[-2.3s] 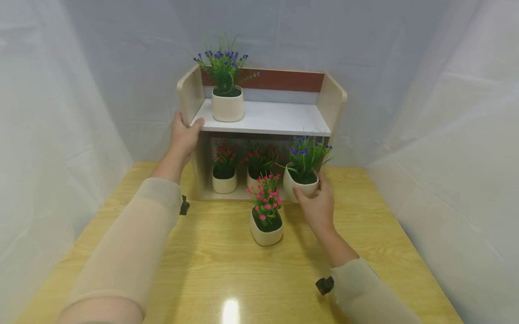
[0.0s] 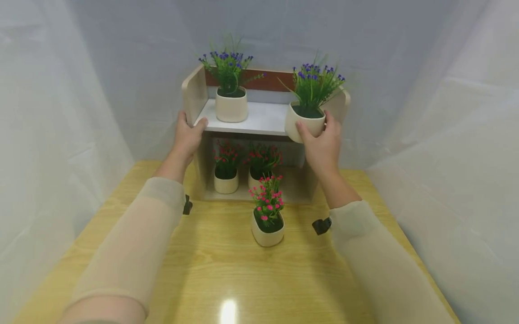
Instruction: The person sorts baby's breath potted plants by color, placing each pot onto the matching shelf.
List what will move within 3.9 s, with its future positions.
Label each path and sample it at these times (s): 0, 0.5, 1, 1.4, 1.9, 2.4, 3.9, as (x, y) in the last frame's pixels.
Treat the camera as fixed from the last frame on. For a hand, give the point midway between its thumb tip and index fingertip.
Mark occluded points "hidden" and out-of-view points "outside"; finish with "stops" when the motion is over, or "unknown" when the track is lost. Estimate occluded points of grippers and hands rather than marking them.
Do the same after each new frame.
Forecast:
purple-flowered plant in cream pot: (307, 111) (301, 103) (300, 99) stops
pink-flowered plant in cream pot: (268, 219) (268, 219) (268, 219) (268, 219) (268, 219) (268, 219) (278, 208)
right hand: (303, 118) (297, 111) (294, 108) (298, 106) (292, 136) (289, 189) (273, 212)

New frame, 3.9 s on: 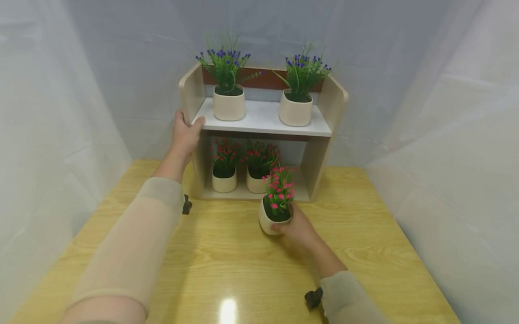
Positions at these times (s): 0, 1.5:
pink-flowered plant in cream pot: (277, 207) (293, 177)
right hand: (271, 210) (288, 182)

